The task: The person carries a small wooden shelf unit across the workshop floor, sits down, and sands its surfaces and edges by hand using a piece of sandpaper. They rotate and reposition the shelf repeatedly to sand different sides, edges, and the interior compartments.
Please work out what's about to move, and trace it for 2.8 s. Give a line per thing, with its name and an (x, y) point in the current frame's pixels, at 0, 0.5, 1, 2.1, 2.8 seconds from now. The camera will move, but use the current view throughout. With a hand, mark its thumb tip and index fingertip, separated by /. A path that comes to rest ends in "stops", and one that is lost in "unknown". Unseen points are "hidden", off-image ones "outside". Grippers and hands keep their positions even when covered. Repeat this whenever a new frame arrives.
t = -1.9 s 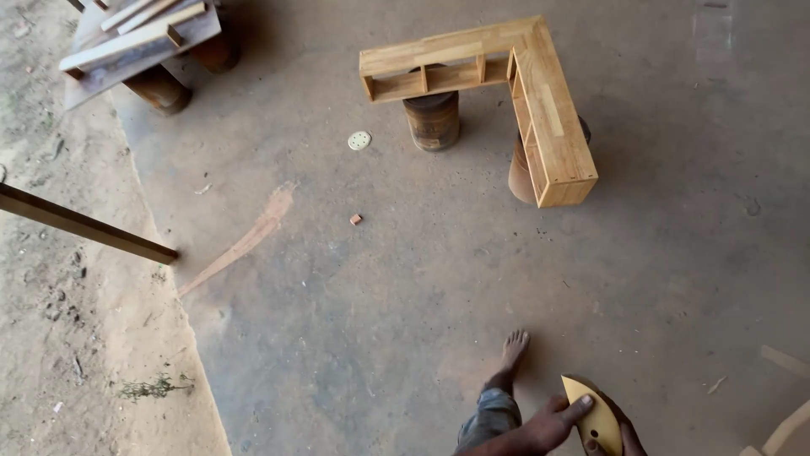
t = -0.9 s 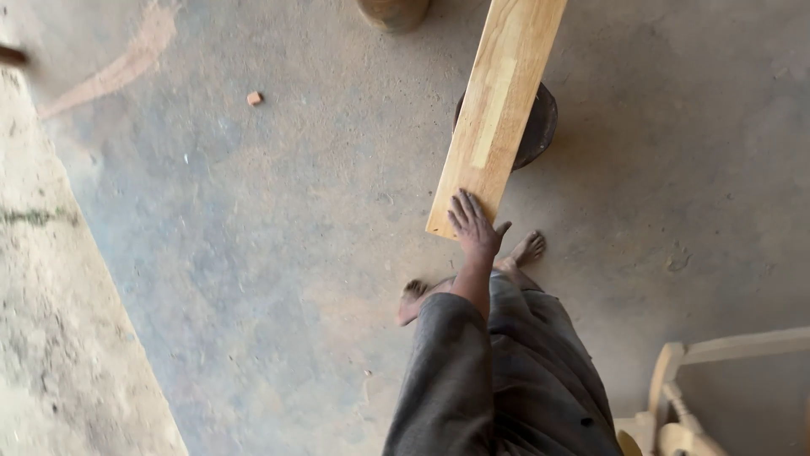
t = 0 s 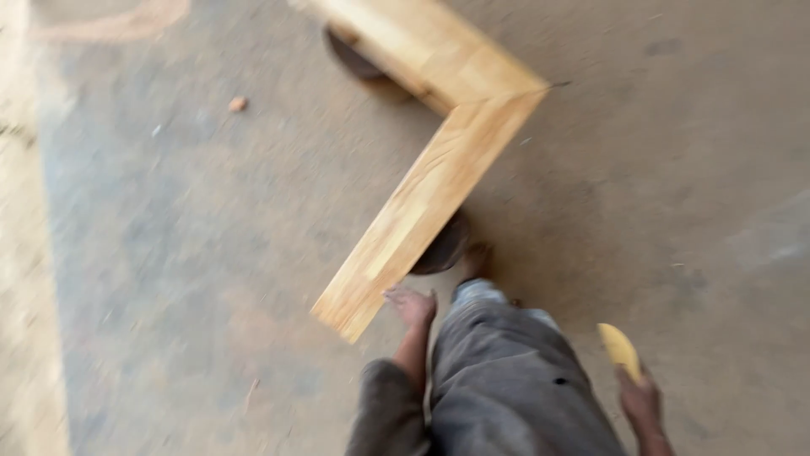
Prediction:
folded yellow sandpaper disc: (620, 351) (646, 300) (666, 178) (511, 264) (599, 126)
left hand: (432, 291)/(391, 287) (490, 276)/(466, 274) (548, 325)/(524, 314) (514, 264)/(504, 257) (556, 166)/(523, 125)
right hand: (615, 358)/(623, 353) (639, 298)/(641, 295) (672, 190)/(655, 181) (535, 281)/(514, 243) (594, 148)/(595, 108)

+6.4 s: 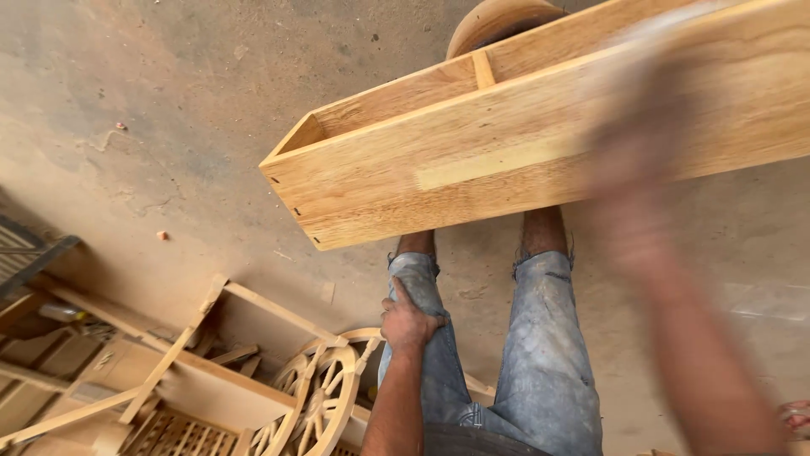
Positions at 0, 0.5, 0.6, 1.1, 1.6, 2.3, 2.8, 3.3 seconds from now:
folded yellow sandpaper disc: (645, 63) (352, 154) (334, 192) (457, 81) (542, 130) (368, 123) (345, 123) hidden
left hand: (448, 323)/(387, 277) (449, 327)/(392, 282) (450, 326)/(394, 282) (454, 326)/(399, 284) (454, 325)/(400, 283) (454, 323)/(405, 284) stops
right hand: (517, 162)/(558, 98) (367, 205)/(379, 146) (361, 224)/(361, 168) (426, 136)/(483, 88) (479, 173)/(524, 121) (365, 192)/(366, 136) (363, 192)/(355, 139) unknown

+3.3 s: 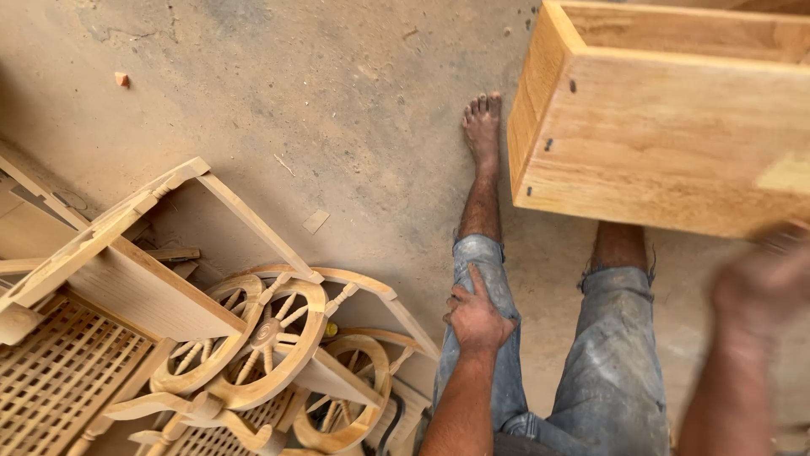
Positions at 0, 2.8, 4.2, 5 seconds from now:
left hand: (515, 323)/(465, 264) (487, 309)/(447, 240) outside outside

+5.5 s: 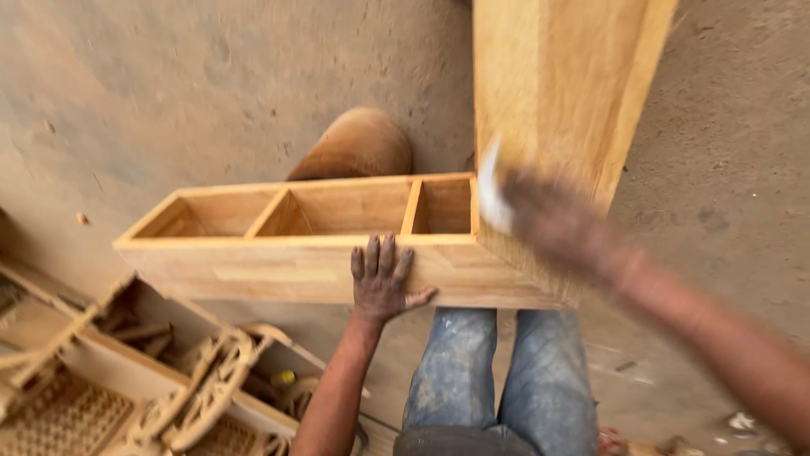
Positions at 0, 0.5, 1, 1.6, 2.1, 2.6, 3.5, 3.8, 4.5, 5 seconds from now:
folded yellow sandpaper disc: (499, 185) (507, 231) (542, 162) (597, 37) outside outside outside (543, 128) outside outside
left hand: (436, 286)/(409, 246) (448, 248)/(379, 231) (449, 250)/(380, 229) (445, 254)/(377, 233) (442, 260)/(379, 240) (448, 270)/(383, 248) (434, 278)/(374, 256) (430, 280)/(370, 257) (415, 270)/(349, 256) (414, 271)/(346, 257)
right hand: (531, 214)/(507, 185) (525, 239)/(478, 227) (584, 190)/(541, 168) (608, 146)/(575, 120) outside outside outside (604, 120)/(567, 82) outside outside

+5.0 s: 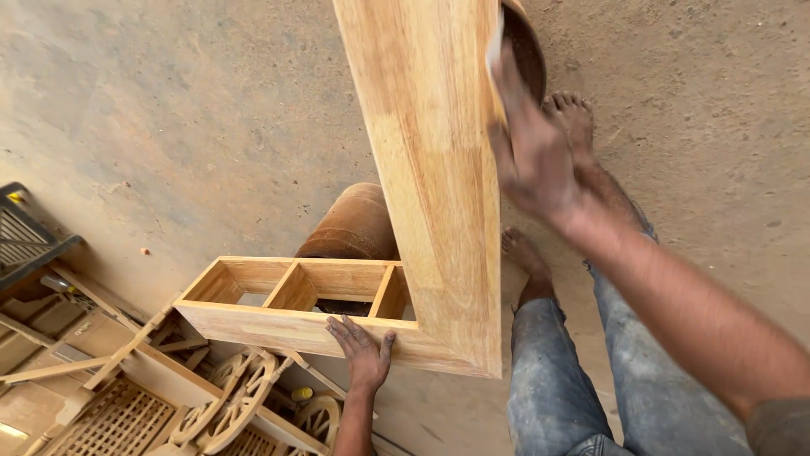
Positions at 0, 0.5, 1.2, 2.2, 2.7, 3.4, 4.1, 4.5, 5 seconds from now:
folded yellow sandpaper disc: (496, 53) (498, 283) (527, 292) (475, 331) (364, 328) (385, 279) (367, 236) (371, 243) (495, 311)
left hand: (393, 332)/(341, 318) (387, 307)/(334, 293) (360, 298)/(309, 283) (338, 327)/(330, 289) (343, 312)/(341, 281) (344, 320)/(343, 291) (330, 341)/(327, 319) (325, 336)/(323, 310) (345, 321)/(342, 296)
right hand: (496, 121)/(504, 64) (499, 337)/(501, 310) (547, 341)/(550, 315) (473, 368)/(474, 352) (369, 361)/(386, 348) (353, 309)/(350, 295) (365, 239)/(375, 242) (369, 242)/(374, 247) (476, 335)/(488, 335)

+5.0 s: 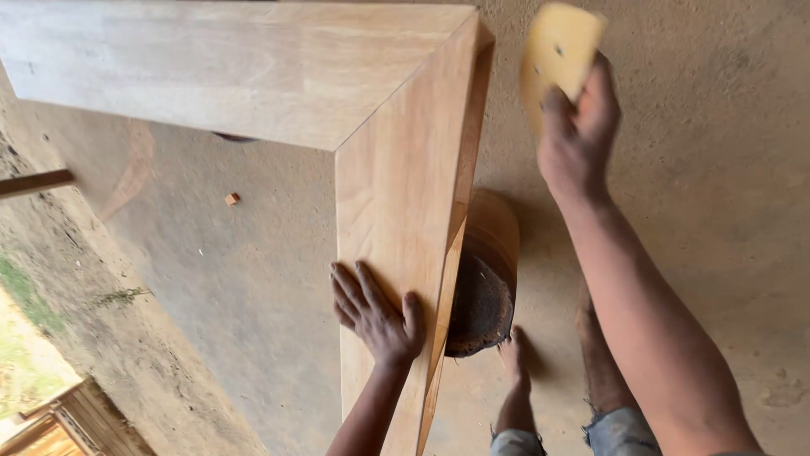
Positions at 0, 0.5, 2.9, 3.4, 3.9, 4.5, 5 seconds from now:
folded yellow sandpaper disc: (561, 61) (488, 222) outside (467, 325) (412, 450) (456, 324) (473, 391)
left hand: (409, 290)/(352, 262) (417, 276)/(374, 244) unknown
right hand: (551, 94)/(555, 68) (467, 256)/(466, 242) outside (470, 352)/(471, 336) outside/(432, 451) (456, 346)/(455, 336) (475, 405)/(483, 382)

